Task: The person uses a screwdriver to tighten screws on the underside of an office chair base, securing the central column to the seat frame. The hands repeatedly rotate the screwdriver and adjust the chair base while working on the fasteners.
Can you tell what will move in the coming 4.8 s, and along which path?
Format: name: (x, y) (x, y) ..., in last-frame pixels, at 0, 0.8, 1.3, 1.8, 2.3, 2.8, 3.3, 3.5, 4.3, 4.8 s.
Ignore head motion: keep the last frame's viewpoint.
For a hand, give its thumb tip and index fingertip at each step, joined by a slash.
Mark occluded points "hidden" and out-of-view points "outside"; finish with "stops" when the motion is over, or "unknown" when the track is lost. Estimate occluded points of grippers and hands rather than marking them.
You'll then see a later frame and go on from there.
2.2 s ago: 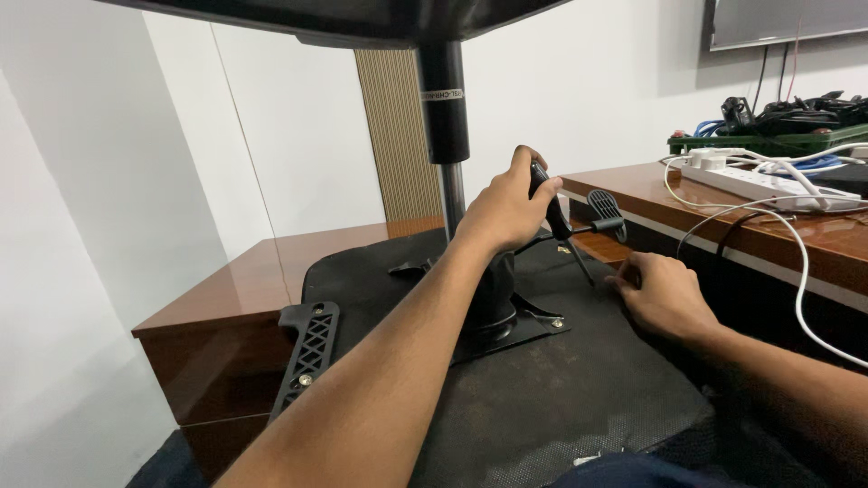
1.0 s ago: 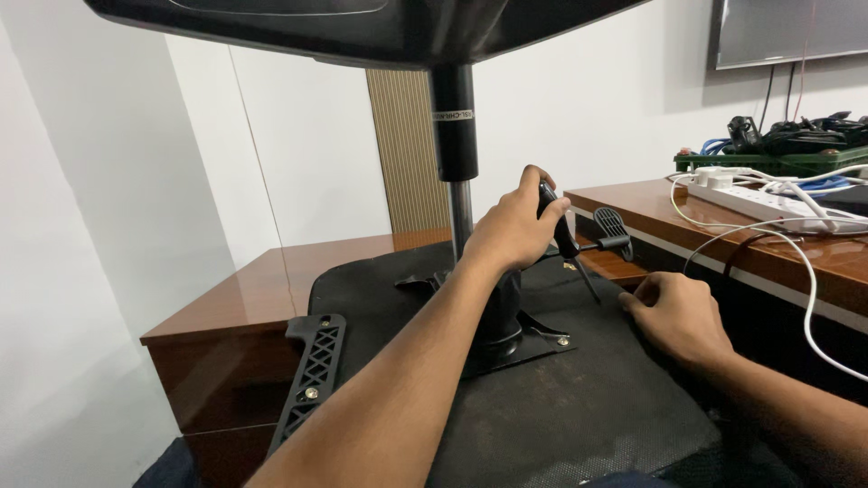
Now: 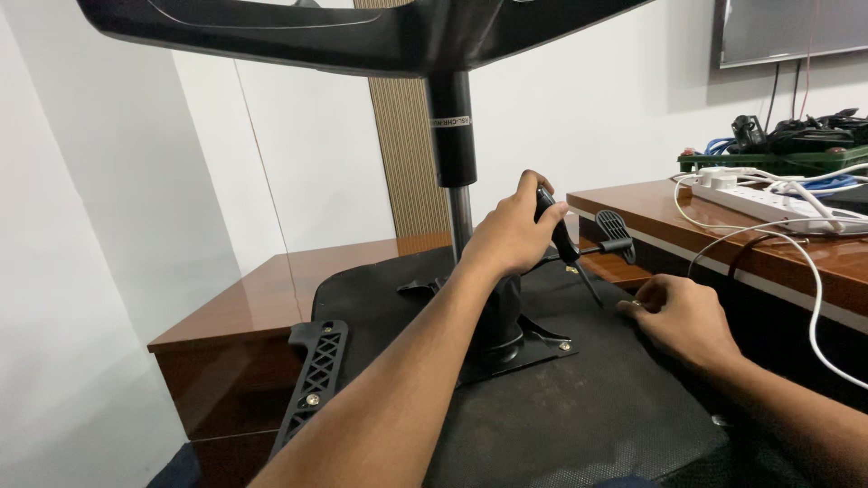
right hand: (624, 307)/(645, 304) (639, 309)/(627, 291) (629, 309)/(639, 307) (652, 313)/(635, 289) (628, 308)/(645, 312) (644, 305)/(639, 297) (628, 304)/(643, 299) (629, 307)/(637, 309) (627, 302)/(650, 298) (647, 308)/(635, 299)

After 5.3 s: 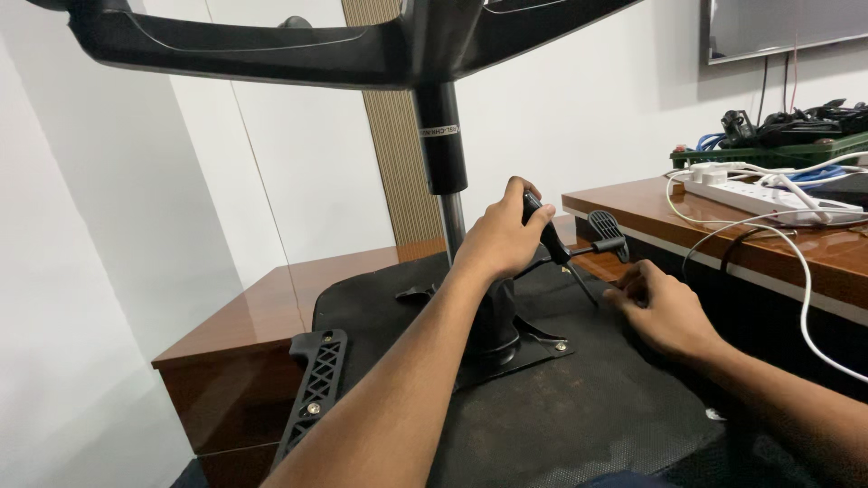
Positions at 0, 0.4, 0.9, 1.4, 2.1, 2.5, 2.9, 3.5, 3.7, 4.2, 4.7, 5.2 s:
right hand: (615, 300)/(632, 288) (629, 303)/(637, 308) (648, 313)/(627, 290) (632, 297)/(643, 302) (621, 298)/(628, 292) (630, 298)/(636, 294) (640, 305)/(632, 288) (641, 305)/(628, 291) (646, 304)/(628, 290) (624, 301)/(633, 305) (644, 308)/(621, 283) (631, 297)/(631, 286)

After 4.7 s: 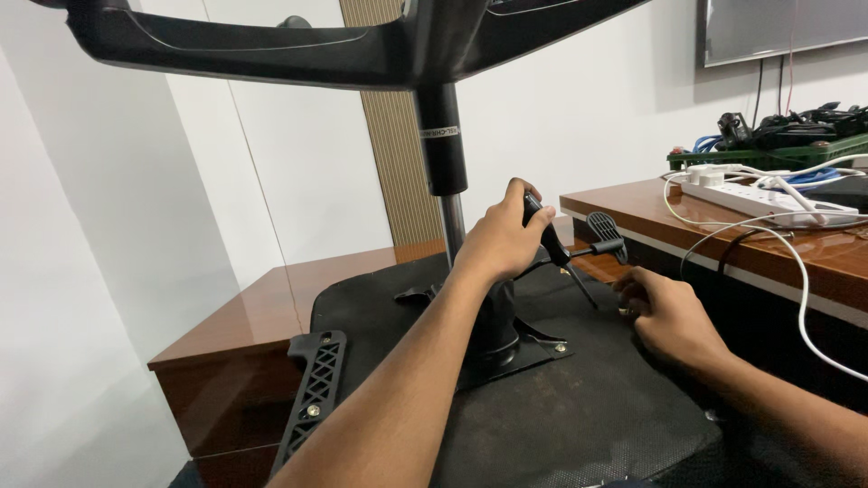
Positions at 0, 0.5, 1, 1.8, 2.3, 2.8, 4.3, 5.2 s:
right hand: (641, 309)/(618, 284) (628, 298)/(628, 287) (639, 303)/(630, 294) (628, 297)/(634, 299) (639, 297)/(630, 300) (627, 301)/(622, 295) (625, 301)/(621, 291) (637, 299)/(630, 298)

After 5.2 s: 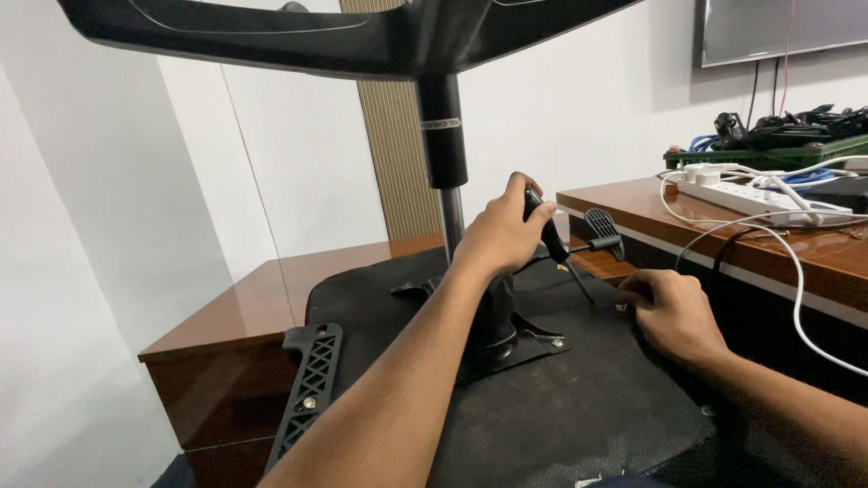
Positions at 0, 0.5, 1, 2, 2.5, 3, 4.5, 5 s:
black-handled screwdriver: (555, 245) (555, 244) (554, 246) (555, 245) (556, 245) (556, 243) (559, 242) (622, 229)
small metal screw: (625, 304) (624, 303) (624, 302) (627, 302) (644, 277) (637, 282) hidden hidden
left hand: (550, 203)/(533, 199) (549, 203)/(532, 197) (547, 204)/(531, 199) (550, 203)/(532, 199) (549, 204)/(532, 199) (550, 202)/(533, 200) (560, 203)/(544, 197) (650, 229)/(621, 201)
right hand: (633, 297)/(626, 296) (621, 294)/(627, 269) (632, 295)/(628, 295) (632, 288)/(635, 288) (642, 282)/(645, 271) (637, 292)/(636, 278) (645, 270)/(646, 251) (628, 263)/(622, 253)

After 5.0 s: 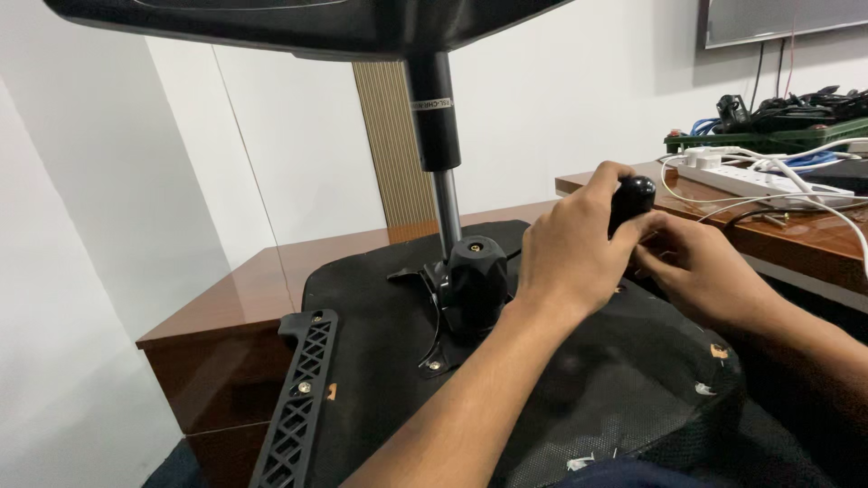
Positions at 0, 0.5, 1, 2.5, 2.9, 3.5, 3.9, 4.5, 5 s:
black-handled screwdriver: (628, 214) (629, 227) (616, 236) (585, 258) (593, 250) (644, 230) (654, 240) (632, 240) hidden
black office chair: (481, 316) (481, 316) (481, 316) (481, 316) (481, 316) (479, 315) (470, 314) (466, 303) (466, 330)
left hand: (657, 214)/(628, 186) (474, 221)/(442, 194) (503, 316)/(431, 275) (489, 354)/(427, 284) (445, 381)/(423, 337) (276, 320)/(270, 341) (286, 331)/(318, 371) (272, 289)/(277, 313) (264, 284)/(257, 296)
right hand: (634, 249)/(628, 239) (622, 229)/(691, 180) (610, 230)/(688, 166) (548, 292)/(571, 274) (549, 282)/(570, 269) (621, 242)/(642, 275) (642, 263)/(651, 279) (618, 250)/(614, 266) (617, 252)/(611, 265)

